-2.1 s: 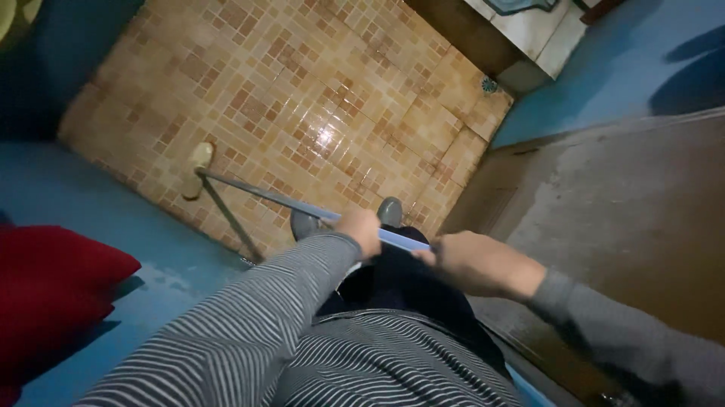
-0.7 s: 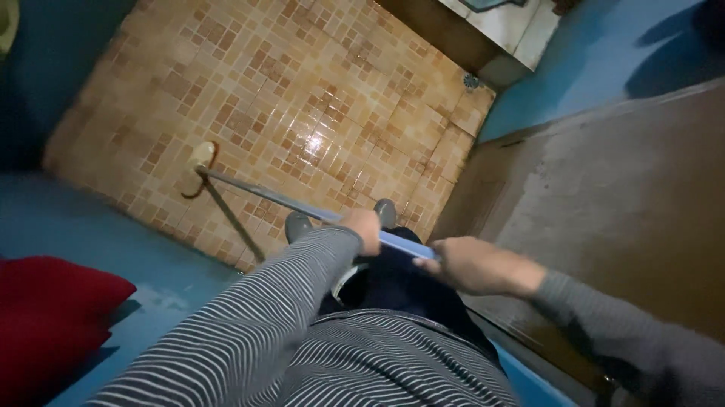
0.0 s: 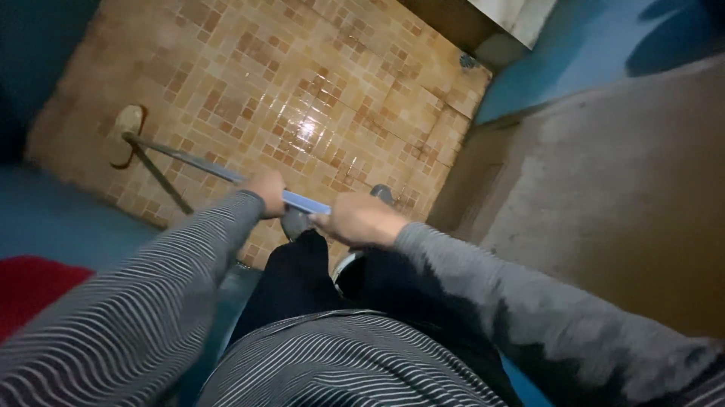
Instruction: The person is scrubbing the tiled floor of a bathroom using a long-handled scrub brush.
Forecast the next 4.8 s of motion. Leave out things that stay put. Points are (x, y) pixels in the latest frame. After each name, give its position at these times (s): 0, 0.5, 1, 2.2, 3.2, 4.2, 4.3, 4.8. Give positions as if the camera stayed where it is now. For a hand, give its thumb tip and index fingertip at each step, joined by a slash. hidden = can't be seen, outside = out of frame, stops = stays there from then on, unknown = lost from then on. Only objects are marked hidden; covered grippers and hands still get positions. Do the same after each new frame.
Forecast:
long-handled scrub brush with blue grip: (211, 168) (328, 182) (235, 153) (296, 136) (319, 131) (225, 72) (224, 74) (327, 137)
left hand: (285, 207)/(281, 202) (395, 226)/(396, 213) (297, 198)/(296, 189) (360, 189)/(359, 179) (376, 188)/(369, 177) (284, 96)/(270, 98) (287, 103)/(265, 107) (413, 186)/(374, 165)
right hand: (311, 218)/(345, 233) (451, 242)/(479, 257) (327, 221)/(353, 234) (411, 199)/(441, 219) (442, 194)/(454, 205) (327, 116)/(348, 128) (327, 124)/(348, 134) (477, 196)/(498, 210)

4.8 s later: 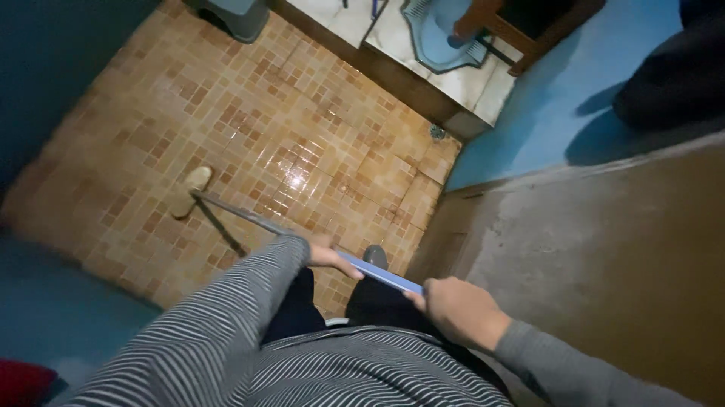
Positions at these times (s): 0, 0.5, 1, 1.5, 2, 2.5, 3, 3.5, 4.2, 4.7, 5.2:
long-handled scrub brush with blue grip: (272, 227) (187, 194) (216, 213) (187, 212) (200, 226) (175, 228) (180, 229) (213, 231) (211, 221) (210, 214) (193, 212)
left hand: (356, 274)/(328, 245) (274, 234)/(268, 222) (306, 251)/(299, 244) (287, 226)/(284, 230) (314, 233)/(310, 245) (293, 224)/(292, 231) (280, 223)/(284, 230) (304, 256)/(289, 244) (300, 246)/(278, 226) (301, 235)/(279, 223) (281, 233)/(271, 228)
right hand: (408, 295)/(431, 306) (291, 230)/(311, 231) (337, 250)/(358, 252) (301, 246)/(325, 250) (335, 258)/(362, 265) (316, 252)/(343, 258) (300, 246)/(330, 255) (334, 249)/(356, 258) (331, 239)/(362, 252) (319, 230)/(357, 242) (299, 229)/(338, 246)

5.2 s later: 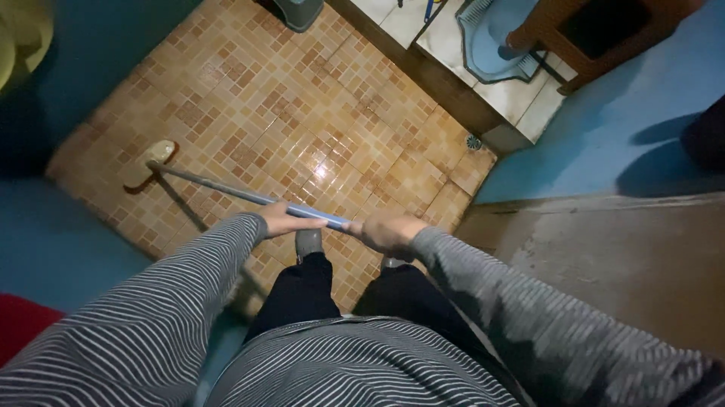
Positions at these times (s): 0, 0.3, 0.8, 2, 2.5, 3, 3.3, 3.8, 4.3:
long-handled scrub brush with blue grip: (240, 193) (256, 204) (239, 197) (228, 166) (333, 176) (300, 138) (275, 123) (341, 178) (344, 186)
left hand: (320, 225)/(307, 219) (340, 238)/(316, 226) (322, 226)/(316, 223) (303, 204)/(269, 185) (403, 237)/(363, 200) (368, 180)/(338, 170) (338, 168)/(314, 171) (411, 229)/(384, 221) (411, 263)/(376, 242)
right hand: (341, 225)/(376, 247) (367, 235)/(404, 259) (345, 225)/(368, 244) (322, 222)/(348, 246) (426, 257)/(439, 285) (387, 196)/(410, 221) (351, 187)/(374, 213) (442, 246)/(463, 265) (431, 264)/(444, 285)

